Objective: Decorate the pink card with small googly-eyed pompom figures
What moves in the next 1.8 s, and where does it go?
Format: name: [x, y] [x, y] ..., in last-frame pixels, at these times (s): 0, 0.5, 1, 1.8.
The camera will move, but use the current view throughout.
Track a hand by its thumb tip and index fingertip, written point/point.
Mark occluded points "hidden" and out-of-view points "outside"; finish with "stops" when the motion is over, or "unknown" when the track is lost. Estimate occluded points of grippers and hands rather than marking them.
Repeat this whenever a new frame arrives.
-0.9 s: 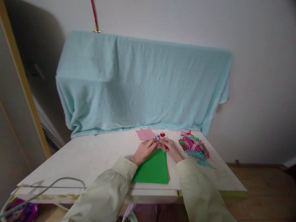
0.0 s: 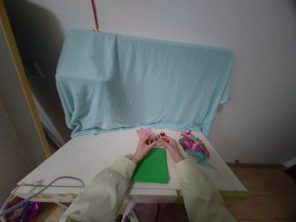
left hand: [158, 142]/[156, 139] [158, 142]/[158, 141] [157, 142]/[158, 142] [150, 138]/[151, 136]

